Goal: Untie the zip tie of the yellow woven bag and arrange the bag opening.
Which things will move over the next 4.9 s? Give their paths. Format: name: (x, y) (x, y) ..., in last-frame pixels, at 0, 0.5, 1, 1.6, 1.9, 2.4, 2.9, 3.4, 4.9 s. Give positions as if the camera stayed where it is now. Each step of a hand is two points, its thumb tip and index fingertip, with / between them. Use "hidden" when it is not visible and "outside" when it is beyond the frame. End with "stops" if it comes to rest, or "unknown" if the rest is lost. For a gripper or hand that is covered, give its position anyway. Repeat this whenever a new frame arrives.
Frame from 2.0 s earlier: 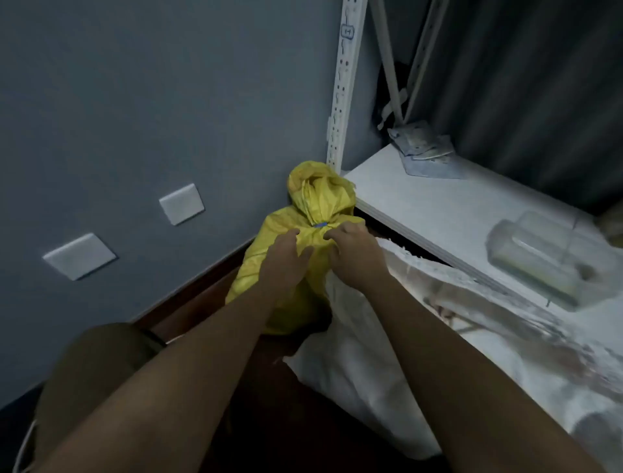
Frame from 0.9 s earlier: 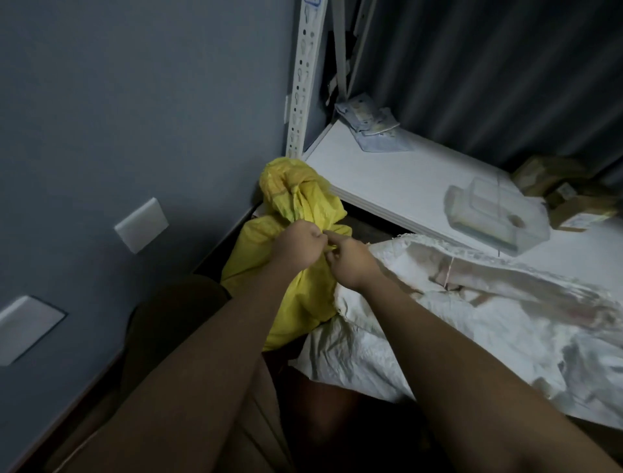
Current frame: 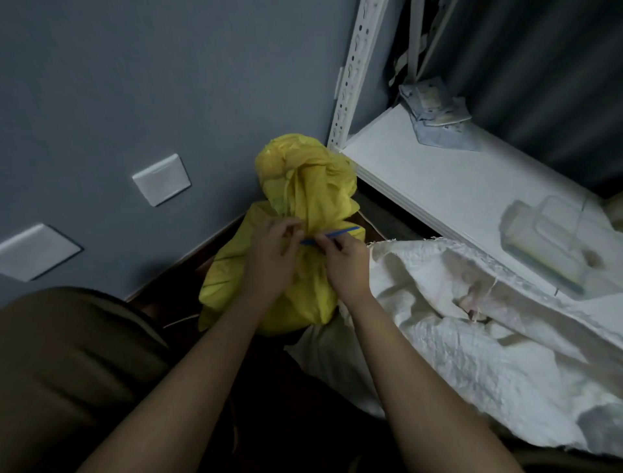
blue zip tie: (329, 235) (333, 236) (327, 240) (327, 239) (322, 238) (332, 241) (334, 244) (337, 245) (337, 267)
left hand: (300, 229)/(301, 221) (308, 244)/(302, 243) (308, 247)/(303, 247) (304, 253)/(300, 247) (309, 247)/(303, 244) (309, 252)/(303, 249) (309, 253)/(308, 252) (311, 249)/(310, 250) (322, 259)/(315, 260)
right hand: (319, 236)/(319, 250) (320, 237)/(316, 250) (319, 238)/(317, 251) (317, 236)/(315, 246) (312, 238)/(312, 254) (322, 240)/(317, 249) (325, 243)/(318, 254) (324, 244)/(321, 258) (324, 261)/(323, 262)

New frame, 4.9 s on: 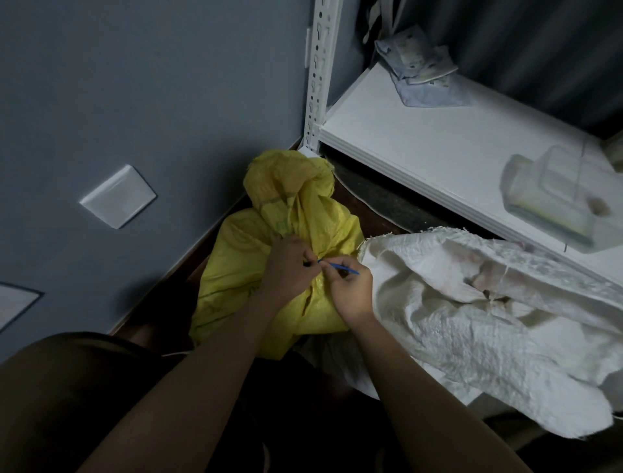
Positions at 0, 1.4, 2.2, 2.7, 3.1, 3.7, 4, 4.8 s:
blue zip tie: (339, 267) (330, 269) (324, 268) (323, 269) stops
right hand: (323, 262)/(322, 264) (326, 269)/(327, 268) (322, 273)/(324, 274) (324, 274)/(325, 270) (324, 275)/(324, 272) (324, 274)/(328, 278) (324, 271)/(328, 278) (320, 273)/(323, 274)

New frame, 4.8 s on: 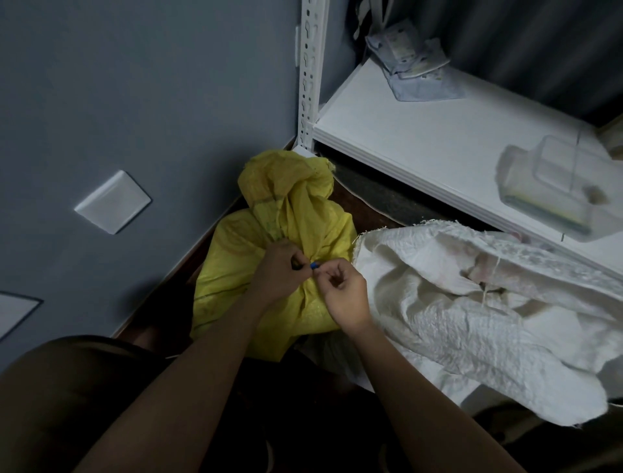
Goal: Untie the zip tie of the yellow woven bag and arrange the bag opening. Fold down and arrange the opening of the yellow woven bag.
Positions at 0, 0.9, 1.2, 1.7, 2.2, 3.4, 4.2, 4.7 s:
yellow woven bag: (274, 254) (277, 259) (278, 261) (275, 255) (279, 278) (377, 173) (288, 261) (285, 250)
blue zip tie: (314, 266) (298, 247) (307, 244) (294, 230) (292, 172) hidden (555, 182) (555, 182)
left hand: (310, 268)/(305, 267) (290, 271)/(289, 274) (305, 249)/(299, 247) (292, 234)/(292, 228) (292, 182)/(295, 173) (587, 142)/(584, 139) (260, 191)/(260, 198) (258, 172)/(265, 179)
right hand: (316, 271)/(318, 272) (321, 275)/(314, 264) (329, 261)/(322, 254) (317, 242)/(309, 237) (291, 213)/(288, 202) (592, 157)/(605, 142) (307, 184)/(319, 187) (336, 173)/(330, 167)

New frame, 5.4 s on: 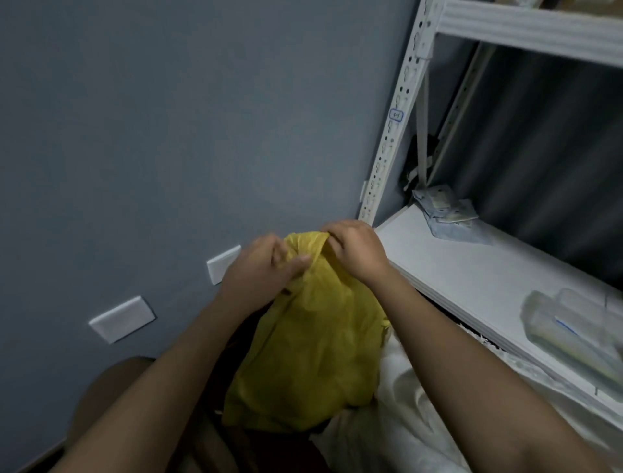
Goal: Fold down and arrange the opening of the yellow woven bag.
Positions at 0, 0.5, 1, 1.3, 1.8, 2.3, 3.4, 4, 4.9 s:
yellow woven bag: (310, 336) (314, 338) (330, 325) (330, 283) (335, 240) (341, 227) (338, 254) (343, 257) (351, 261)
left hand: (308, 255)/(290, 259) (315, 245)/(315, 207) (394, 176)/(381, 144) (330, 74)/(350, 105) outside/(371, 12) (316, 11)/(280, 11) (402, 48)/(380, 43) (376, 83)/(359, 90) (375, 92)/(374, 83)
right hand: (327, 233)/(320, 230) (372, 207)/(362, 207) (377, 149)/(381, 104) (363, 144)/(373, 107) (385, 27)/(414, 43) (414, 43)/(430, 77) (420, 90)/(390, 83) (396, 82)/(375, 41) (393, 94)/(392, 73)

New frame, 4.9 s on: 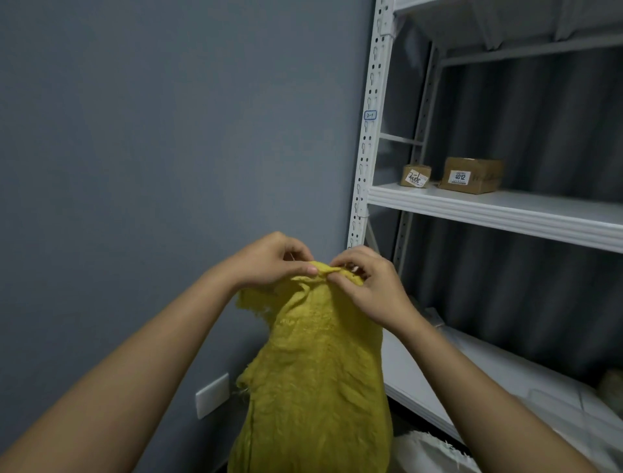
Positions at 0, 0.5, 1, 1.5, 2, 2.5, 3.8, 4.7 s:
yellow woven bag: (316, 378) (318, 379) (322, 378) (325, 372) (345, 355) (338, 367) (336, 384) (334, 406)
left hand: (319, 270)/(318, 265) (323, 272)/(322, 272) (323, 270)/(312, 275) (326, 262)/(328, 258) (323, 226)/(333, 232) (350, 260)/(345, 262) (360, 293)/(363, 290) (363, 312)/(358, 291)
right hand: (329, 271)/(327, 260) (338, 275)/(340, 273) (336, 278)/(344, 274) (362, 280)/(371, 275) (387, 248)/(384, 248) (383, 279)/(384, 264) (361, 289)/(360, 273) (380, 302)/(383, 301)

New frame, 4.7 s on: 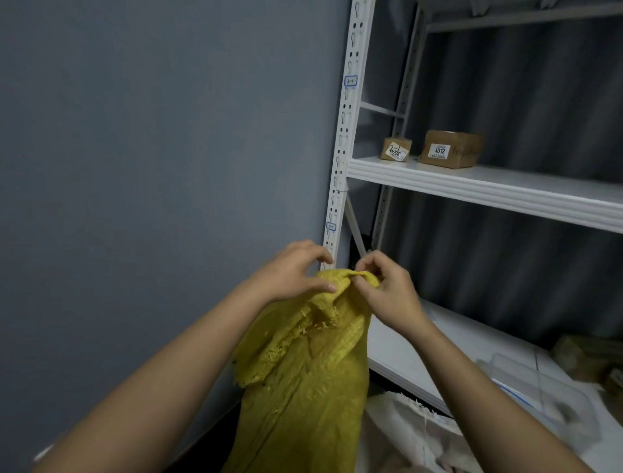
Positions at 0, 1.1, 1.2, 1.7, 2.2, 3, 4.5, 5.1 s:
yellow woven bag: (307, 378) (310, 374) (312, 371) (309, 384) (296, 418) (298, 435) (313, 449) (309, 453)
left hand: (337, 286)/(333, 265) (342, 284)/(350, 280) (334, 271)/(343, 275) (336, 282)/(340, 289) (321, 330)/(331, 314) (300, 333)/(315, 324) (296, 359)/(304, 353) (309, 392)/(295, 389)
right hand: (355, 275)/(358, 274) (361, 276)/(366, 276) (366, 280)/(371, 278) (355, 308)/(357, 302) (341, 311)/(340, 293) (342, 329)/(307, 297) (382, 345)/(379, 325) (337, 370)/(337, 359)

